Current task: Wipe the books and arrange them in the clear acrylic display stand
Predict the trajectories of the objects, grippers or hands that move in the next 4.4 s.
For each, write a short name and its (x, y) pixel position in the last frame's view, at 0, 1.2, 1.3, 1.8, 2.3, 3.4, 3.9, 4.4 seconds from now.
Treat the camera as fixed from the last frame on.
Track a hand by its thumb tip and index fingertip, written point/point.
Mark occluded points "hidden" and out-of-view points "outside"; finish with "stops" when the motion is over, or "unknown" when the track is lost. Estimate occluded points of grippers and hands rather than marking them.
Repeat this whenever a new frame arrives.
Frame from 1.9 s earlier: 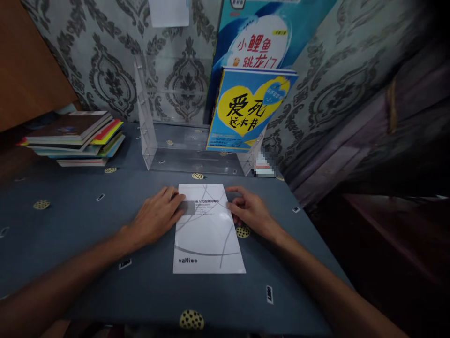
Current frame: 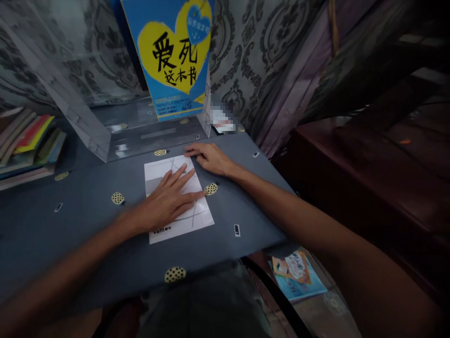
white Vatti manual booklet: (176, 197) (176, 197) (176, 197) (176, 197) (176, 197) (170, 188) (163, 183) (162, 179)
left hand: (192, 203)/(205, 195) (175, 210)/(180, 190) (172, 205)/(180, 192) (168, 196)/(177, 183) (167, 187)/(174, 174) (155, 175)/(154, 163) (148, 173)/(147, 157) (148, 180)/(153, 163)
right hand: (201, 159)/(182, 149) (158, 228)/(142, 202) (166, 218)/(153, 193) (178, 192)/(176, 170) (179, 172)/(177, 157) (177, 172)/(175, 159) (180, 164)/(177, 151) (179, 163)/(181, 160)

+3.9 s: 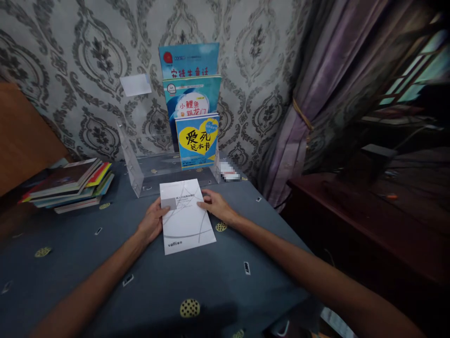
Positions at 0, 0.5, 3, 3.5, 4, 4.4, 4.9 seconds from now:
white Vatti manual booklet: (185, 215) (186, 211) (168, 202) (172, 198) (184, 185) (190, 174) (199, 130)
right hand: (197, 203)/(195, 192) (198, 201)/(198, 199) (205, 206)/(198, 199) (206, 203)/(201, 207) (208, 196)/(208, 202) (207, 189)/(208, 195) (216, 149)/(218, 156)

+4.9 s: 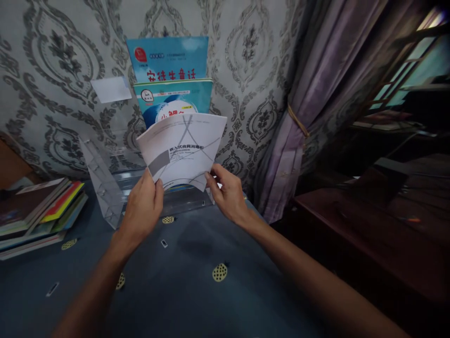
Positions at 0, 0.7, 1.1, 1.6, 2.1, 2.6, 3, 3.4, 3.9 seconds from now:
white Vatti manual booklet: (182, 151) (190, 167) (191, 181) stops
left hand: (161, 180)/(163, 178) (173, 186)/(174, 182) (171, 190)/(168, 187) (170, 189)/(167, 189) (169, 189)/(166, 191) (169, 190)/(167, 192) (168, 190)/(167, 192) (168, 191)/(165, 193) (167, 191)/(163, 193)
right hand: (206, 173)/(209, 183) (210, 177)/(210, 180) (211, 179)/(210, 176) (213, 175)/(209, 173) stops

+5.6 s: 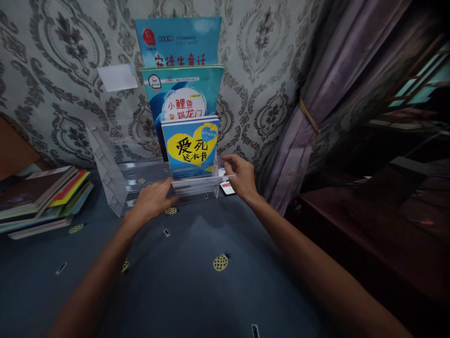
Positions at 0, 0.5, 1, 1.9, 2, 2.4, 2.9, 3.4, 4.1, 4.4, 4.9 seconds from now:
paperback with blue-purple front and brown back: (33, 189) (33, 189) (14, 191) (19, 206) (22, 207) (34, 224) (57, 233) (78, 257) (119, 246) (138, 245) (206, 259)
left hand: (177, 195)/(174, 187) (170, 199)/(171, 190) (61, 193)/(45, 183) (41, 217)/(45, 206) (52, 218)/(50, 209) (73, 217)/(64, 208) (57, 235)/(55, 229) (80, 259)/(84, 246) (92, 245)/(88, 231) (114, 253)/(114, 237) (171, 249)/(168, 227)
right hand: (225, 164)/(218, 160) (227, 171)/(224, 168) (223, 204)/(223, 200) (211, 218)/(209, 218) (187, 231)/(186, 233) (94, 218)/(77, 233) (96, 234)/(87, 241) (131, 244)/(136, 237) (191, 223)/(192, 218) (205, 216)/(205, 214) (222, 211)/(216, 209)

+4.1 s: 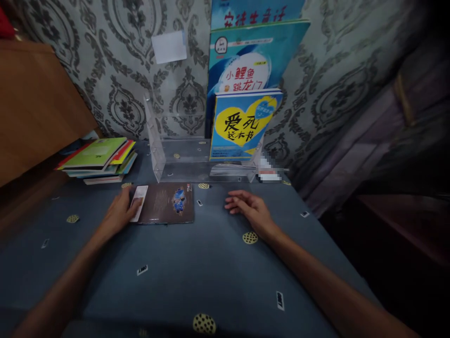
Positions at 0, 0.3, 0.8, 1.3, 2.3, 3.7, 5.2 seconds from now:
paperback with blue-purple front and brown back: (164, 204) (179, 206) (243, 230) (244, 231) (240, 283) (233, 220) (225, 218)
left hand: (142, 198)/(138, 188) (159, 208)/(157, 197) (209, 215)/(204, 198) (217, 242)/(216, 203) (208, 322)/(231, 275) (218, 196)/(213, 198) (222, 218)/(221, 209)
right hand: (229, 197)/(229, 195) (242, 195)/(241, 194) (260, 195)/(253, 192) (251, 221)/(245, 200) (248, 243)/(241, 243) (259, 222)/(252, 214) (229, 217)/(222, 208)

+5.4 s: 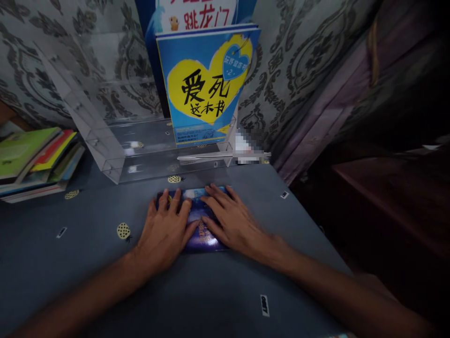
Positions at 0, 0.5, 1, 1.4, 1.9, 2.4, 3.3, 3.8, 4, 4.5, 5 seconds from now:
paperback with blue-purple front and brown back: (196, 219) (203, 219) (205, 230) stops
left hand: (196, 219)/(190, 202) (192, 215)/(183, 200) (186, 219)/(179, 214) (190, 204)/(188, 189) (190, 206)/(191, 192) (201, 224)/(211, 208) (199, 224)/(211, 210) (226, 283)/(230, 241) (232, 302)/(241, 256) (231, 290)/(240, 255) (231, 290)/(239, 256)
right hand: (203, 217)/(198, 202) (231, 247)/(209, 209) (229, 203)/(215, 196) (195, 217)/(192, 192) (216, 201)/(209, 185) (214, 200)/(203, 186) (233, 274)/(214, 204) (235, 265)/(215, 206) (225, 229)/(213, 197) (202, 198)/(197, 184) (202, 198)/(196, 185)

